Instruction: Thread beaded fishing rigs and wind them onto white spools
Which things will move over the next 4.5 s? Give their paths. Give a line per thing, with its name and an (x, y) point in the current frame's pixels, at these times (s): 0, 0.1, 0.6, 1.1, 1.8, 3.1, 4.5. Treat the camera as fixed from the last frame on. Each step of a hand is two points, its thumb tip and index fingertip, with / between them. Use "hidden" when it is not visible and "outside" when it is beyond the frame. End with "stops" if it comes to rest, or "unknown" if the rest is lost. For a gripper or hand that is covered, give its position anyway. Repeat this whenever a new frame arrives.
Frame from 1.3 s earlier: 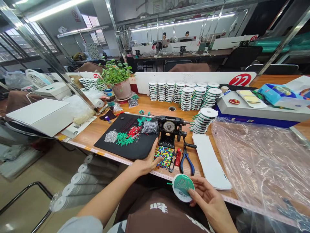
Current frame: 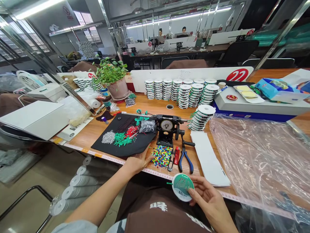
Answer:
white spool with green label: (183, 187) (183, 187) (182, 188) (178, 188) (178, 189) (165, 190) (170, 189)
left hand: (152, 156)/(150, 144) (150, 157)/(149, 146) (148, 162)/(143, 161) (155, 169)/(147, 164) (156, 188)/(150, 165) unknown
right hand: (189, 186)/(187, 178) (189, 187)/(187, 179) (188, 186)/(187, 179) (184, 187)/(183, 180) (183, 187)/(182, 180) (168, 189)/(168, 181) (175, 189)/(174, 181)

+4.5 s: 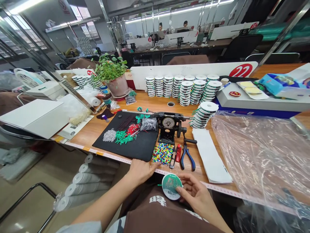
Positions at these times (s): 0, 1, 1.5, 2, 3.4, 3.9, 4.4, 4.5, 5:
white spool with green label: (172, 186) (173, 188) (173, 189) (174, 189) (172, 193) stops
left hand: (158, 163)/(150, 163) (163, 160)/(156, 142) (163, 174)/(154, 155) unknown
right hand: (177, 186)/(176, 178) (179, 188)/(177, 180) (178, 188)/(177, 181) (179, 189)/(178, 180) (177, 193)/(176, 185) stops

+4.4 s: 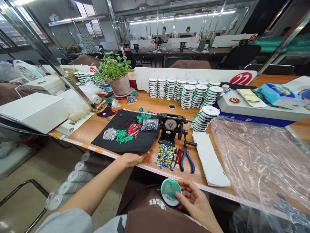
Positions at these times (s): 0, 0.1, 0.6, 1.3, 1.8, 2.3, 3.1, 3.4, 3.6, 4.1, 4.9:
white spool with green label: (171, 192) (171, 193) (171, 193) (170, 194) (170, 193) (170, 192) (170, 194) (170, 193) (166, 193) (150, 161) (134, 147)
right hand: (177, 192)/(176, 184) (176, 192)/(175, 184) (175, 194)/(175, 186) (175, 194)/(174, 186) (176, 193)/(175, 185) (177, 192)/(175, 185) (176, 194)/(174, 186) (175, 193)/(174, 186) (171, 192)/(170, 185) (150, 160)/(153, 155) (167, 153)/(169, 149)

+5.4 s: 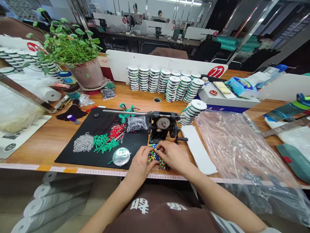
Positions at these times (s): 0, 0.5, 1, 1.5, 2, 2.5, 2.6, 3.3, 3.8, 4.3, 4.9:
left hand: (155, 161)/(154, 150) (155, 154)/(157, 151) (115, 197)/(121, 192) (150, 165)/(152, 169) (157, 164)/(159, 163) (96, 219)/(100, 223) (108, 209)/(109, 218) (160, 178)/(164, 171) (155, 178)/(159, 175) (156, 178)/(156, 178) (145, 186)/(147, 188)
right hand: (157, 151)/(157, 151) (160, 148)/(160, 152) (162, 157)/(162, 156) (163, 152)/(164, 156) (155, 165)/(159, 169) (170, 166)/(169, 168) (166, 168)/(166, 169) (167, 166)/(167, 166) (166, 156)/(166, 155) (165, 148)/(165, 152) (169, 151)/(170, 154)

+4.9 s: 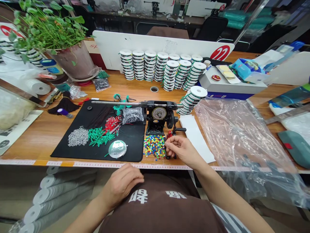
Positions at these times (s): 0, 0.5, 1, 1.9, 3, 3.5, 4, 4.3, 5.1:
left hand: (141, 178)/(142, 180) (136, 173)/(140, 173) (148, 147)/(152, 141) (155, 151)/(158, 143) (144, 153)/(147, 152) (148, 140)/(150, 142) (92, 176)/(89, 178) (123, 159)/(112, 142) unknown
right hand: (164, 143)/(166, 146) (206, 187)/(205, 194) (172, 144)/(164, 141) (169, 155)/(168, 150) (177, 154)/(175, 155) (180, 155)/(178, 156) (202, 138)/(201, 137) (192, 138)/(198, 133) (202, 131)/(203, 134)

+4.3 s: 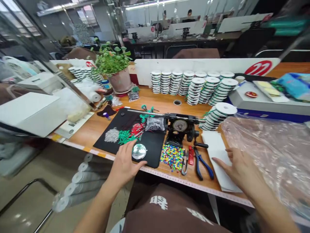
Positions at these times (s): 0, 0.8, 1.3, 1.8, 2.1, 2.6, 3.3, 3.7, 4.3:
white strip of round green stickers: (219, 160) (221, 153) (222, 188) (227, 172) (215, 157) (253, 198) (200, 173) (194, 163) (198, 162)
white strip of round green stickers: hidden hidden (248, 152) (248, 152) (248, 152) (248, 152) (231, 152) (237, 148) (220, 154)
right hand: (214, 154)/(223, 150) (228, 148)/(229, 152) (240, 181)/(232, 185) (247, 157)/(244, 153) (231, 182)/(235, 182) (260, 187)/(238, 166) (234, 130)/(239, 132) (253, 169)/(249, 170) (231, 177)/(223, 176)

